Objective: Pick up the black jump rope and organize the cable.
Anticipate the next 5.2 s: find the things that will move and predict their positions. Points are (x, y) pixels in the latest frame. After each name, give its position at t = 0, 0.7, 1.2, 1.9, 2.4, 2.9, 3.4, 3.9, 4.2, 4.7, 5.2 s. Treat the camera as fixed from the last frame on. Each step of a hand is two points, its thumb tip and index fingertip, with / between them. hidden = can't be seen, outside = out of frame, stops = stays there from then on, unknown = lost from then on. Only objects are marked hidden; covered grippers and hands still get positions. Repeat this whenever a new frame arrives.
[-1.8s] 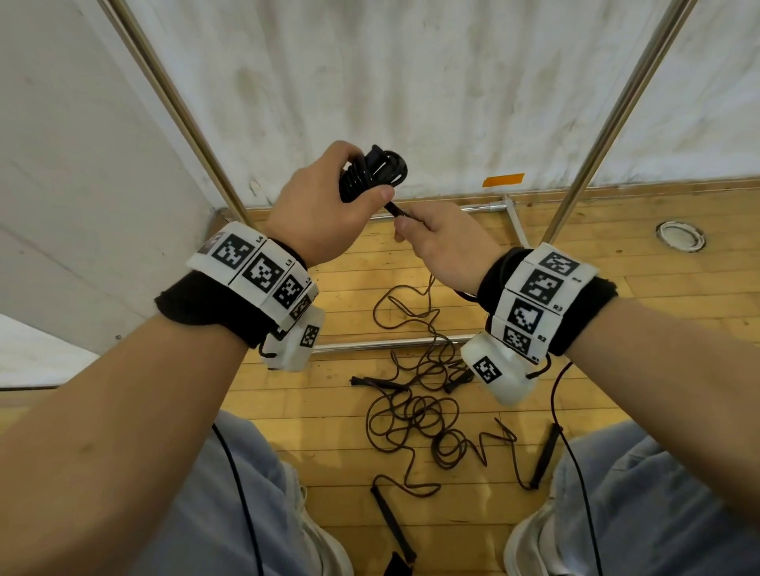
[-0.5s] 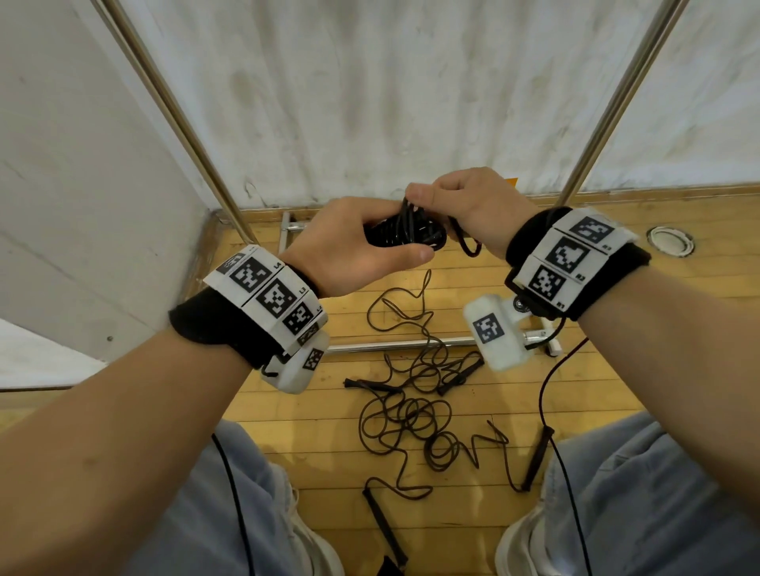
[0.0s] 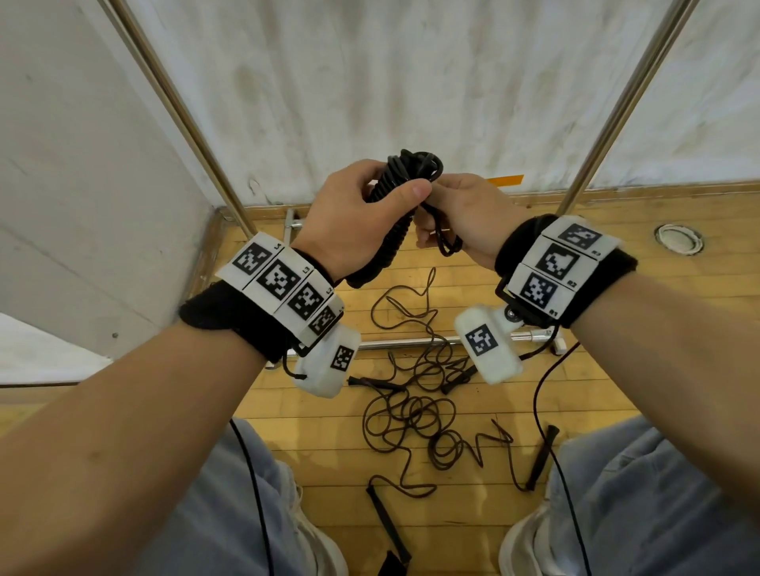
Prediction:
black jump rope: (395, 208) (375, 201) (368, 216) (387, 211) (381, 202) (374, 212) (377, 211) (373, 217) (376, 228) (380, 215) (381, 229)
left hand: (421, 178)/(406, 181) (397, 199)/(365, 194) (393, 211)/(375, 189) (383, 211)/(392, 163) (417, 202)/(394, 165) (395, 174)/(388, 163) (412, 186)/(384, 160) (385, 168)/(367, 149) (393, 187)/(376, 155) (423, 210)/(387, 179) (404, 204)/(401, 179)
right hand: (415, 185)/(401, 204) (395, 232)/(405, 257) (405, 216)/(398, 240) (418, 206)/(408, 214) (414, 194)/(411, 204) (425, 186)/(423, 210) (424, 182)/(418, 204) (415, 183)/(402, 183) (410, 182)/(403, 201) (397, 194)/(402, 211) (406, 192)/(405, 179)

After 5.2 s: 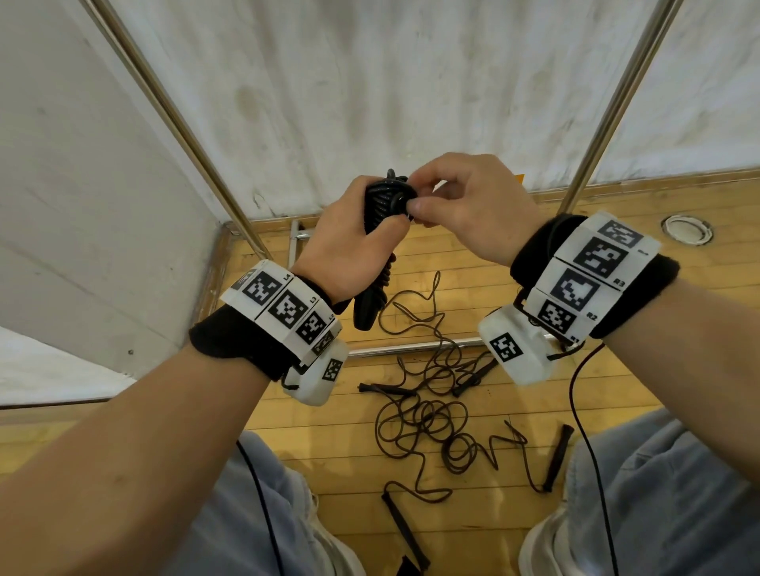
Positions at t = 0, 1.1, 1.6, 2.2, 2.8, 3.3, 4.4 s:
left hand: (402, 213)/(398, 188) (406, 200)/(407, 198) (386, 154)/(404, 206) (375, 192)/(389, 179) (398, 183)/(395, 178) (427, 192)/(395, 188) (399, 176)/(393, 177)
right hand: (403, 200)/(401, 188) (405, 210)/(417, 199) (402, 210)/(411, 202) (407, 209)/(400, 200) (424, 183)/(421, 200) (418, 194)/(405, 202) (429, 174)/(427, 173)

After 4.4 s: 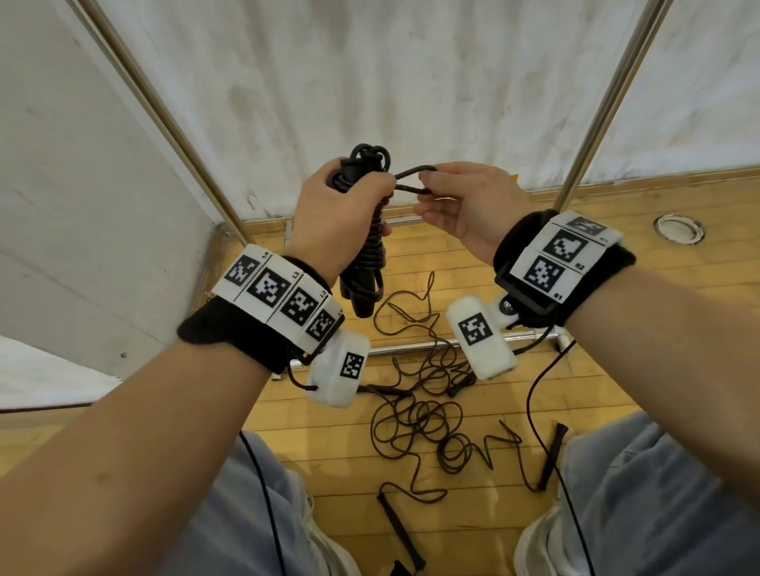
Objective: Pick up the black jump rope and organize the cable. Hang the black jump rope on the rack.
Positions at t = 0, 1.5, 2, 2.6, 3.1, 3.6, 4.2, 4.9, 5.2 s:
black jump rope: (367, 228) (387, 222) (380, 233) (378, 209) (388, 73) outside hidden outside hidden
left hand: (391, 178)/(384, 179) (427, 171)/(407, 179) (410, 169)/(397, 177) (419, 141)/(393, 145) outside unknown
right hand: (421, 176)/(419, 175) (435, 141)/(428, 170) (440, 137)/(430, 167) (423, 79)/(437, 114) outside unknown

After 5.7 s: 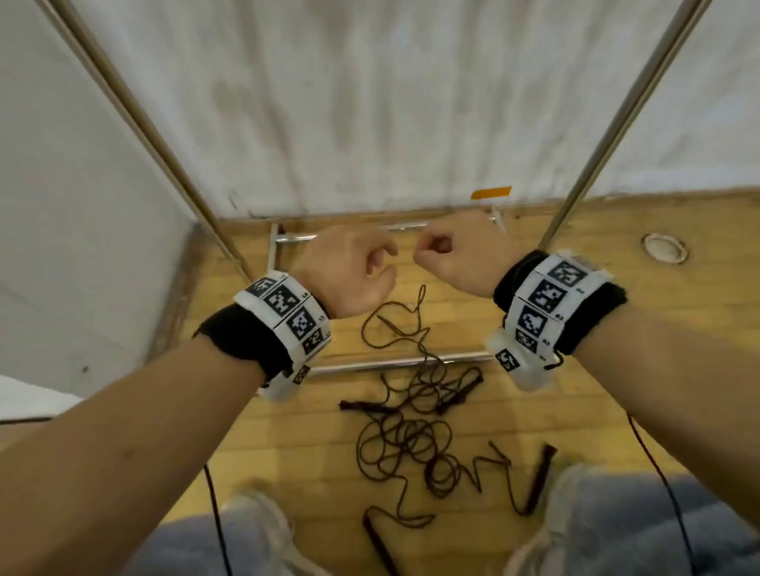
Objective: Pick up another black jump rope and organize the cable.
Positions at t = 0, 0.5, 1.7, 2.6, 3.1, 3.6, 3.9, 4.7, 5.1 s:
black jump rope: (414, 372) (423, 366) (412, 324) (395, 353) (401, 357) (421, 387) (413, 376) (411, 325) (399, 331)
left hand: (396, 268)/(399, 256) (414, 388)/(410, 388) (412, 234)/(416, 256) (371, 269)/(361, 276) (366, 258)/(349, 268) (373, 232)/(374, 242) (442, 271)/(416, 241) (408, 227)/(410, 246) (371, 195)/(376, 216)
right hand: (412, 253)/(417, 260) (443, 399)/(447, 395) (410, 232)/(406, 250) (371, 274)/(383, 290) (359, 282)/(385, 295) (396, 269)/(404, 290) (419, 219)/(412, 240) (460, 170)/(426, 218) (371, 315)/(383, 315)

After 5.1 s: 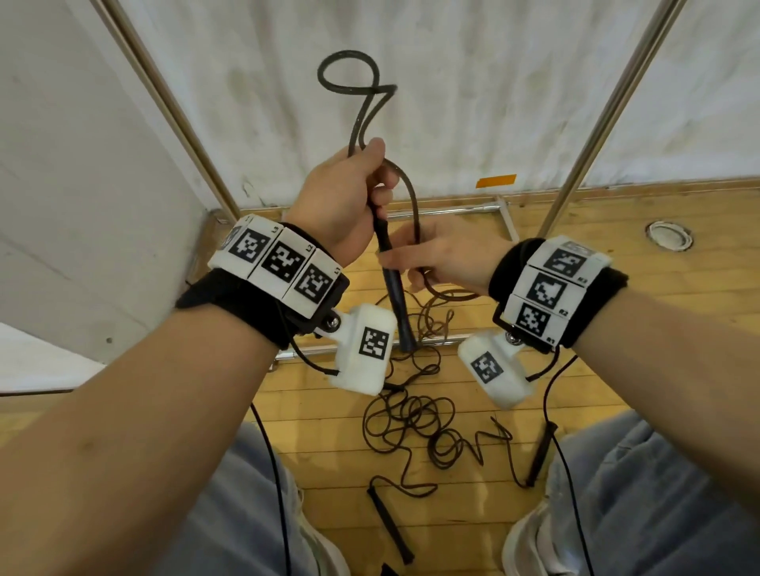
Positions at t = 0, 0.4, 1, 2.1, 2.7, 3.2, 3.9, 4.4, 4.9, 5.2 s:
black jump rope: (401, 255) (413, 266) (402, 261) (385, 224) (427, 223) (381, 212) (381, 232) (417, 231) (347, 213) (347, 219)
left hand: (377, 147)/(382, 165) (413, 177)/(397, 213) (431, 194)/(422, 223) (339, 134)/(358, 177) (432, 251)/(422, 259) (375, 147)/(381, 165) (385, 195)/(387, 193) (416, 229)/(410, 245) (331, 149)/(331, 164) (316, 147)/(324, 168)
right hand: (376, 262)/(387, 265) (388, 231)/(388, 265) (376, 234)/(381, 261) (437, 185)/(430, 206) (542, 69)/(512, 86) (389, 243)/(387, 230) (423, 166)/(417, 192) (524, 101)/(505, 114) (386, 299)/(386, 312) (390, 293)/(392, 314)

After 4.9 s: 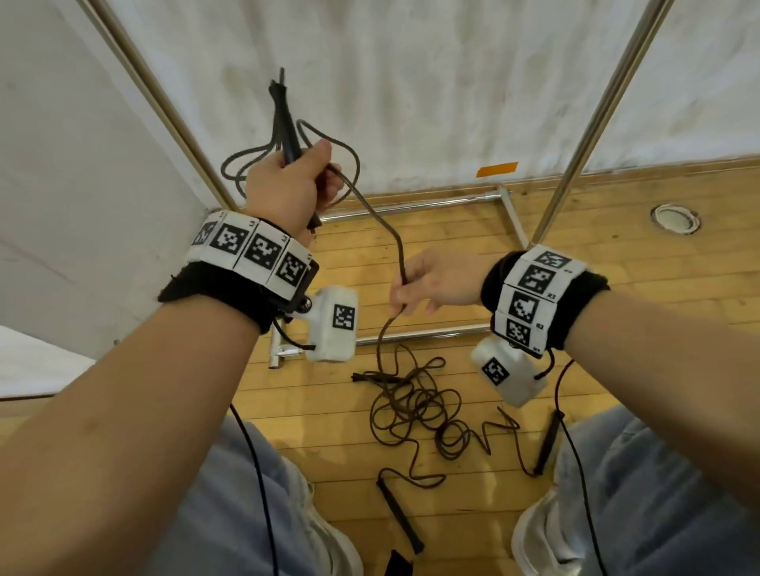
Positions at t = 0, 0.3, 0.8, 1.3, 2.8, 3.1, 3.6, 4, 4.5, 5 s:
black jump rope: (344, 208) (345, 215) (427, 221) (369, 221) (372, 221) (353, 226) (375, 250) (405, 246) (368, 231) (373, 261)
left hand: (325, 144)/(326, 159) (311, 142)/(319, 164) (431, 242)/(415, 248) (378, 160)/(382, 185) (357, 150)/(353, 177) (304, 127)/(302, 148) (394, 186)/(381, 202) (402, 195)/(400, 212) (327, 121)/(331, 143) (362, 154)/(358, 184)
right hand: (387, 294)/(387, 307) (390, 287)/(393, 308) (505, 80)/(484, 93) (370, 262)/(368, 262) (386, 248)/(394, 257) (379, 253)/(384, 269) (440, 149)/(436, 164) (489, 101)/(469, 124) (382, 317)/(385, 333) (411, 198)/(404, 213)

